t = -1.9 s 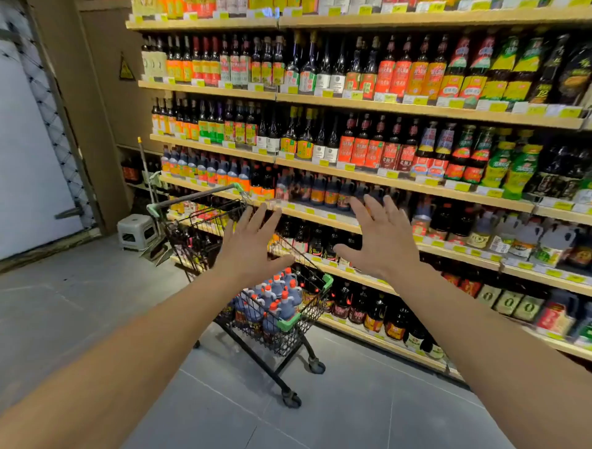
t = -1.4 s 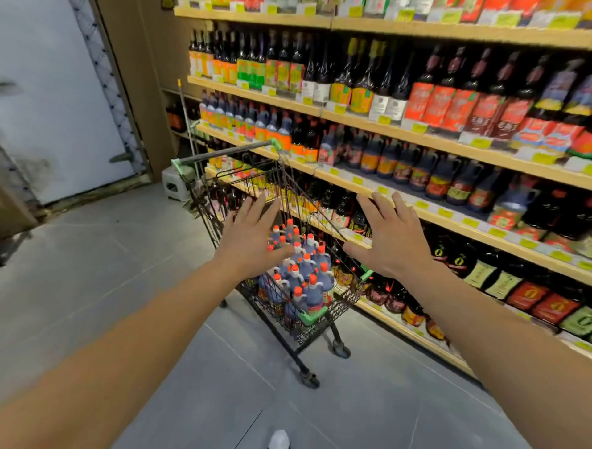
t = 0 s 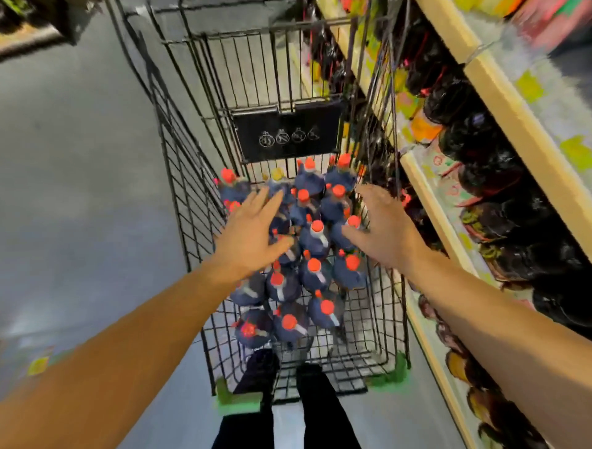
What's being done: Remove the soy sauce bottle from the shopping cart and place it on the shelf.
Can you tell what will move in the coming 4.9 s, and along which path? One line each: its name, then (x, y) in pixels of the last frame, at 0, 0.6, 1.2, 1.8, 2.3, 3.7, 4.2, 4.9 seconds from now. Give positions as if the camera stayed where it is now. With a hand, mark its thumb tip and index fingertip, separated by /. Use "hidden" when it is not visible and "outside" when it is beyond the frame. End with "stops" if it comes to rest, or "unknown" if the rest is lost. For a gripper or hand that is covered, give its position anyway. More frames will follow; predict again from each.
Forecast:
soy sauce jug with orange label: (303, 209) (306, 207) (303, 200) (280, 171) (405, 218) (478, 68) (473, 62) (479, 61)
soy sauce jug with maroon label: (336, 205) (332, 202) (337, 188) (405, 188) outside outside outside outside
left hand: (292, 238)/(277, 189) (302, 203)/(312, 189) (297, 196)/(299, 184) (284, 126)/(285, 88) (435, 159)/(449, 110) (521, 9)/outside (514, 1)/outside (522, 3)/outside
right hand: (345, 228)/(356, 190) (332, 201)/(334, 187) (347, 186)/(345, 172) (471, 166)/(488, 119) outside outside outside outside

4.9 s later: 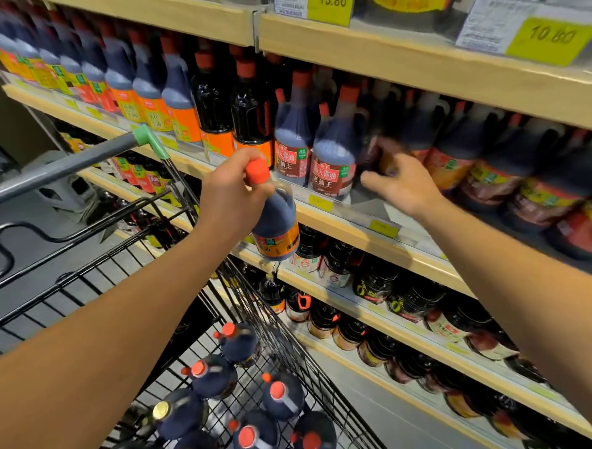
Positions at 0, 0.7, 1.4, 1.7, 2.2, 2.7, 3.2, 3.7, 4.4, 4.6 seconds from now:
soy sauce jug with orange label: (274, 218) (418, 184) (396, 170) (404, 167) (404, 161) stops
soy sauce jug with orange label: outside outside outside outside outside outside outside outside outside (192, 441)
left hand: (270, 184)/(266, 165) (424, 162)/(432, 130) (408, 149)/(422, 90) (405, 175)/(416, 106) (401, 179)/(414, 115) (304, 335)/(287, 285) (172, 439)/(158, 391) outside outside outside
right hand: (359, 178)/(373, 144) (420, 270)/(431, 226) (420, 266)/(433, 225) (420, 267)/(434, 225) (421, 269)/(437, 225) (336, 351)/(338, 300) (240, 396)/(239, 352) outside/(166, 445) outside/(181, 436) (186, 439)/(186, 414)

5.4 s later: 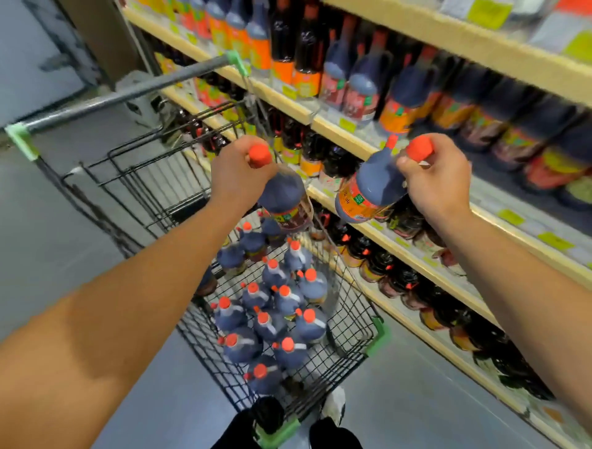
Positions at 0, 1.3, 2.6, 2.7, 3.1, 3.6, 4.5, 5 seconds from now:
soy sauce jug with brown and yellow label: (282, 197) (443, 132) (459, 125) (473, 127) (485, 138) stops
soy sauce jug with orange label: (374, 185) (506, 179) (504, 172) (505, 173) (500, 170) (440, 122) (436, 117) (436, 116)
left hand: (276, 163)/(268, 151) (449, 109)/(450, 93) (464, 135)/(450, 113) (473, 138)/(459, 120) (472, 132)/(453, 130) (395, 135)/(397, 105) (388, 148)/(392, 109) (388, 153)/(387, 114)
right hand: (400, 158)/(407, 149) (555, 170)/(569, 159) (551, 158)/(571, 146) (554, 159)/(573, 147) (537, 159)/(553, 144) (459, 113)/(468, 92) (467, 67)/(477, 63) (444, 102)/(464, 91)

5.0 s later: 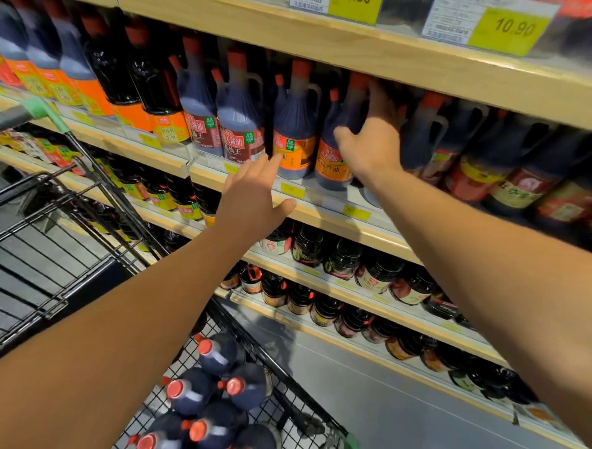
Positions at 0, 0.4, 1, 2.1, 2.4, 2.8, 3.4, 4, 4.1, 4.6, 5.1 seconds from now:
soy sauce jug with red and yellow label: hidden hidden (107, 366) (146, 345) (113, 339) (45, 345) (374, 398) (530, 353) (524, 342) (456, 273) (409, 258)
soy sauce jug with brown and yellow label: hidden hidden (134, 333) (159, 317) (137, 311) (117, 311) (590, 405) outside outside outside (523, 206)
left hand: (291, 200)/(276, 151) (246, 283)/(225, 235) (68, 440)/(34, 401) (141, 340)/(146, 326) (104, 334)/(109, 317) (19, 321)/(22, 296) (363, 375)/(358, 333) (544, 305)/(533, 277) (534, 294)/(528, 270) (456, 232)/(456, 213) (415, 211)/(408, 200)
right hand: (341, 126)/(361, 108) (271, 262)/(286, 220) (146, 374)/(145, 335) (167, 309)/(165, 300) (152, 299)/(153, 283) (153, 271)/(166, 235) (580, 343)/outside outside outside outside (514, 184)/(521, 175)

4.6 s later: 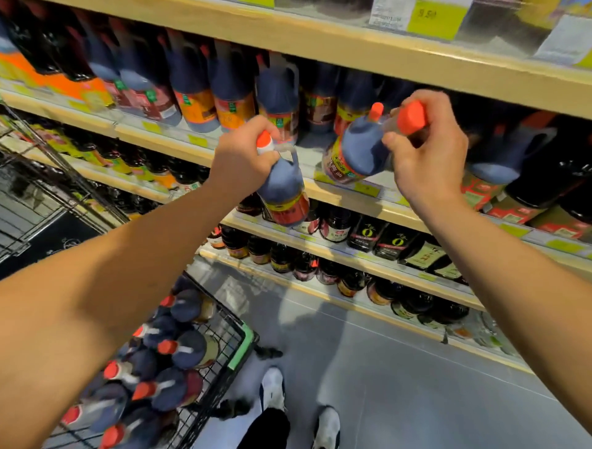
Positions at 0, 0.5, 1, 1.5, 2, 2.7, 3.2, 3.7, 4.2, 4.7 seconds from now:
soy sauce jug with red and yellow label: (282, 188) (260, 183) (254, 182) (257, 182) (349, 145) (352, 133) stops
soy sauce jug with brown and yellow label: (361, 148) (316, 130) (318, 115) stops
left hand: (271, 154)/(271, 140) (251, 143)/(250, 135) (245, 148)/(245, 135) (245, 151)/(248, 138) (343, 125)/(345, 109) (358, 94)/(348, 83) (363, 92)/(360, 75) (361, 97)/(361, 78) (330, 182)/(316, 145) (165, 327)/(149, 294)
right hand: (391, 137)/(405, 109) (328, 115)/(336, 109) (321, 82)/(340, 73) (325, 119)/(340, 111) (373, 213)/(382, 183) (370, 207)/(382, 180) (372, 207)/(382, 180) (371, 210)/(383, 182) (347, 230)/(358, 190) (196, 302)/(195, 257)

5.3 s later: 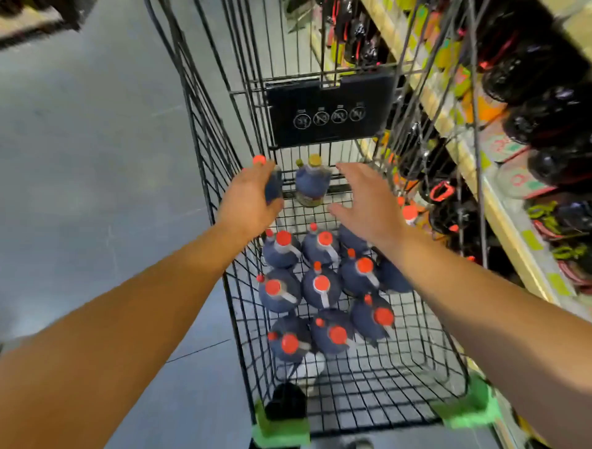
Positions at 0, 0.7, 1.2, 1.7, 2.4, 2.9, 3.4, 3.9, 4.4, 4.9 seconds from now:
soy sauce jug with red and gold label: (269, 181) (274, 187) (318, 174) outside hidden hidden hidden hidden outside hidden
soy sauce jug with gold cap: (313, 181) (316, 185) (423, 168) outside hidden hidden hidden outside outside hidden
left hand: (279, 203)/(270, 167) (261, 175)/(261, 171) (305, 152)/(306, 139) outside unknown
right hand: (331, 207)/(342, 168) (322, 178)/(324, 162) (458, 159)/(477, 136) unknown

